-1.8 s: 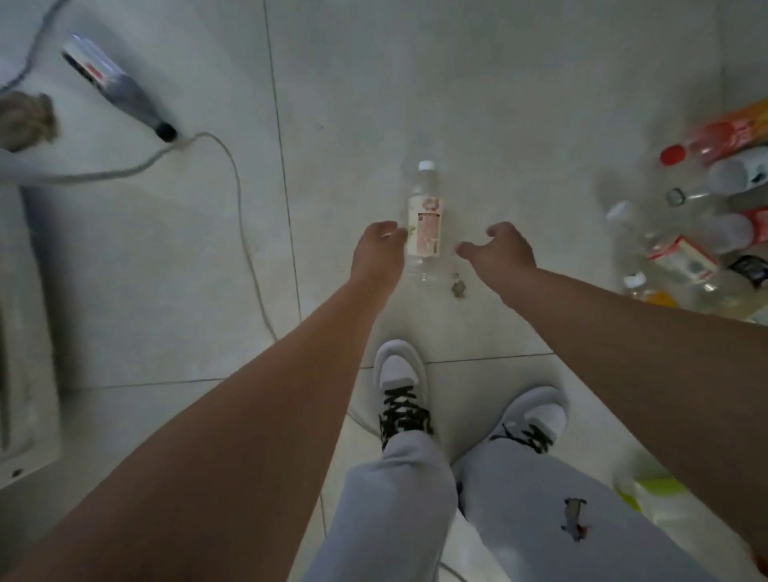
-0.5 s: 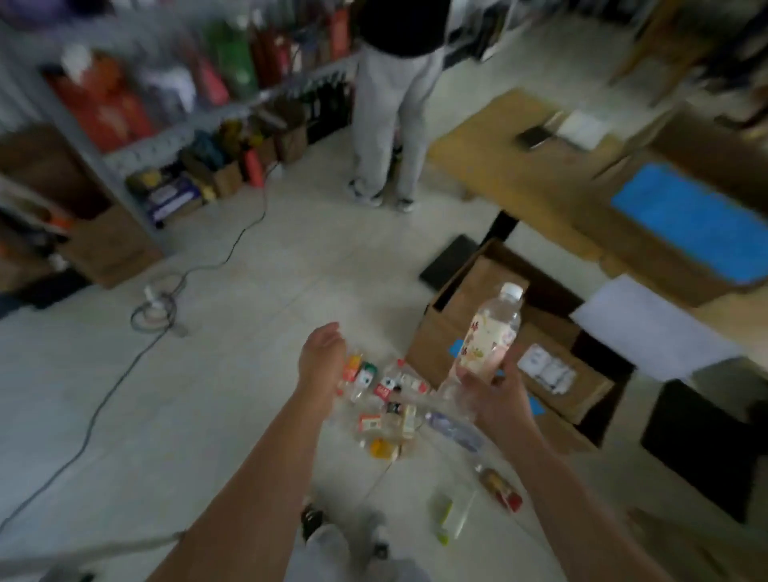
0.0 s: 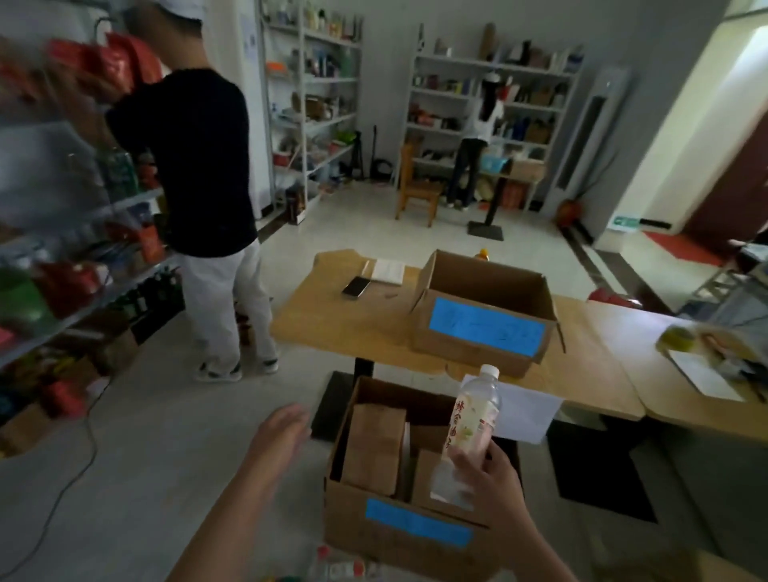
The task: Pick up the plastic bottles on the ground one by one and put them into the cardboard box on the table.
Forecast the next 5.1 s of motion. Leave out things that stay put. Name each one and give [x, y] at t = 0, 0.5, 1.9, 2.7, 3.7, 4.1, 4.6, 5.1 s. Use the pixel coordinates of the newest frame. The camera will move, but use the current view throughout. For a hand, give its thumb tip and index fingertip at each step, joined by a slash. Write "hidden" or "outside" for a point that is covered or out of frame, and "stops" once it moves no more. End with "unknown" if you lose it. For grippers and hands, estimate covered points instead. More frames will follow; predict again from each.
clear bottle with cream and pink label, white cap: [470, 432] [496, 304] hidden hidden hidden hidden hidden hidden
left hand: [307, 420]/[308, 408] [397, 303]/[404, 294] [431, 300]/[433, 297] outside unknown
right hand: [449, 450]/[466, 441] [483, 312]/[490, 316] [475, 319]/[475, 318] outside unknown

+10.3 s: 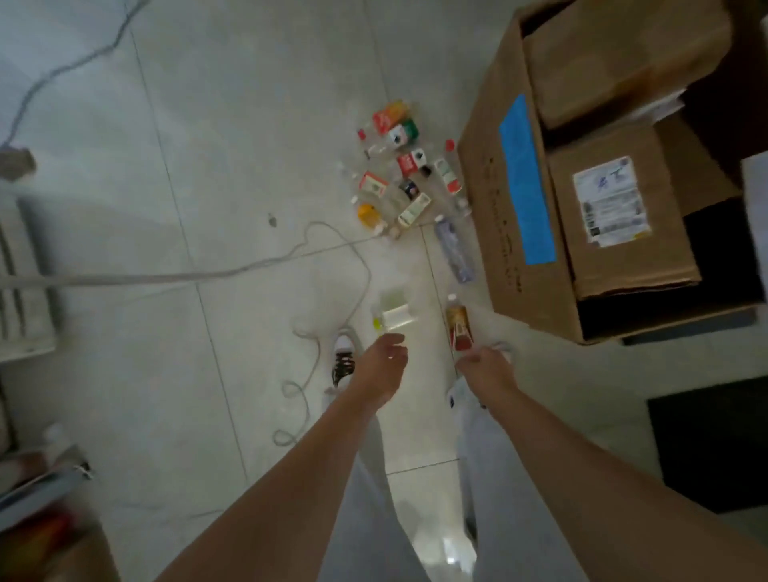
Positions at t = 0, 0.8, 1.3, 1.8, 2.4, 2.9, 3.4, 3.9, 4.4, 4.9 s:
bottle with gold and red label, white cap: [458, 325] [456, 319] [450, 283] hidden hidden hidden outside hidden hidden hidden
left hand: [406, 355]/[407, 345] [408, 323]/[413, 319] [412, 282]/[417, 280] unknown
right hand: [461, 362]/[463, 362] [447, 328]/[469, 321] [434, 294]/[453, 292] unknown

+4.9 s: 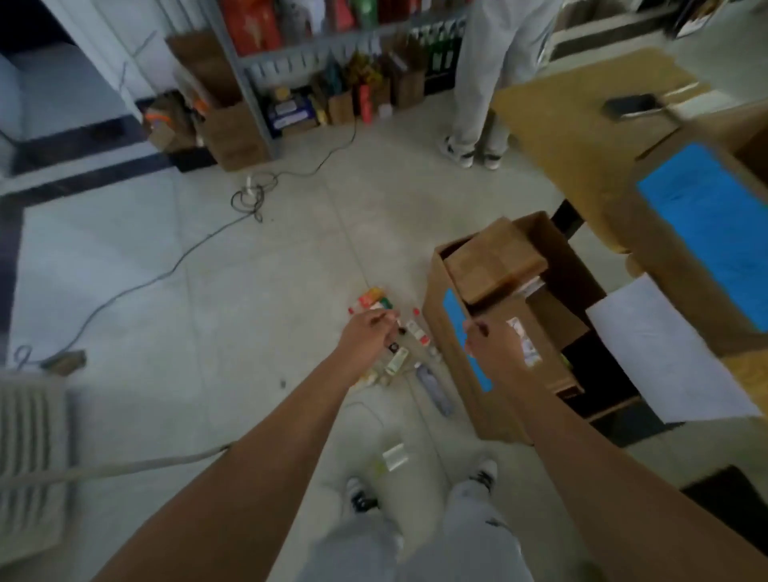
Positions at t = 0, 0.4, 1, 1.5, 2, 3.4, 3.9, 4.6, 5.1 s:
clear bottle with lime-green cap and label: [394, 458] [394, 458] [394, 458] [403, 453] [397, 363] outside outside outside outside
left hand: [392, 315]/[399, 318] [369, 412]/[373, 409] [373, 457]/[377, 453] [372, 443]/[376, 438] [374, 375]/[373, 361] outside outside outside [638, 204]/[624, 169]
right hand: [469, 324]/[466, 340] [413, 424]/[418, 425] [398, 469]/[404, 456] [416, 460]/[413, 445] [395, 386]/[412, 369] outside outside outside [753, 233]/[767, 226]

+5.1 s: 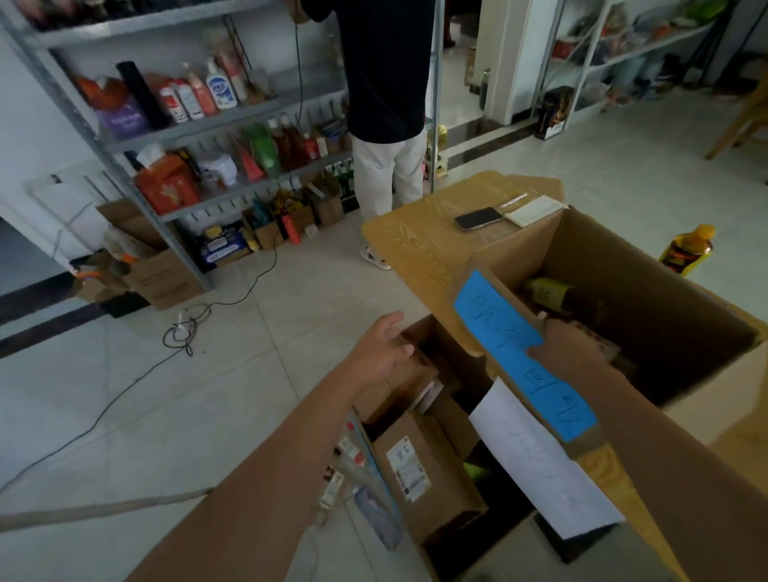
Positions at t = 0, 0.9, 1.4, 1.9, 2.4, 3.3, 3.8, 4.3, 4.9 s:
blue-tinted bottle with white cap: [377, 517] [377, 517] [377, 517] [370, 508] [353, 524] [316, 282] [556, 246] [710, 265] [586, 280]
left hand: [411, 347]/[402, 313] [207, 467]/[212, 462] [283, 554]/[291, 543] [309, 551]/[315, 540] [294, 569]/[300, 558] [269, 278]/[274, 262] [433, 252]/[442, 229] [510, 289]/[512, 270] [568, 336]/[545, 301]
right hand: [531, 347]/[546, 337] [282, 453]/[292, 448] [339, 527]/[356, 520] [364, 526]/[378, 507] [339, 536]/[355, 519] [266, 300]/[321, 251] [479, 260]/[590, 204] [669, 276]/[732, 244] [585, 298]/[616, 262]

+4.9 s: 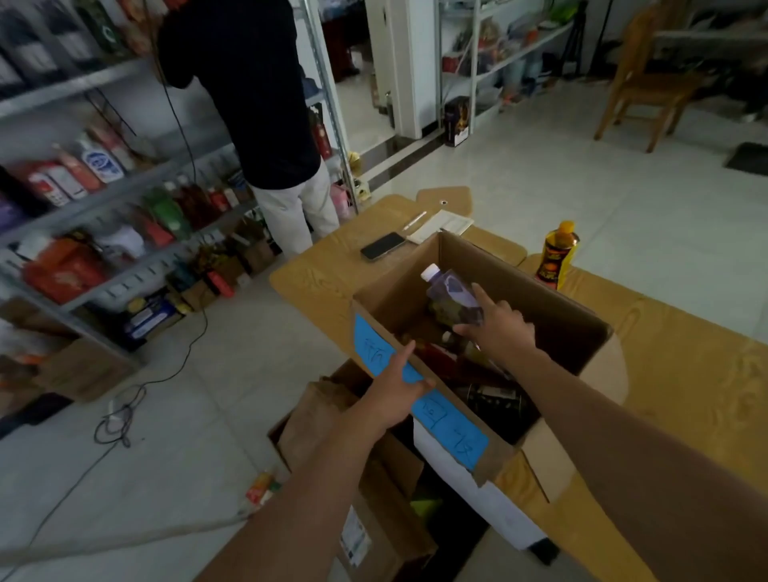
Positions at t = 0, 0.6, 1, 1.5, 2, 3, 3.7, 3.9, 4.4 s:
blue-tinted bottle with white cap: [458, 304] [449, 336] hidden hidden hidden hidden hidden hidden hidden
clear square bottle with white and green label: [299, 563] [299, 563] [299, 563] [299, 563] [299, 563] [299, 564] [310, 562] [257, 539] [163, 415]
left hand: [433, 376]/[414, 340] [429, 375]/[417, 340] [366, 372]/[365, 355] [212, 428]/[221, 412] [50, 572]/[65, 550] outside outside outside/[191, 571] [52, 472]/[72, 444]
right hand: [456, 325]/[478, 282] [455, 342]/[457, 337] [401, 309]/[403, 289] [285, 356]/[284, 332] [170, 523]/[163, 524] [291, 568]/[289, 562] [301, 573]/[303, 554] [232, 568]/[247, 549] [71, 458]/[120, 447]

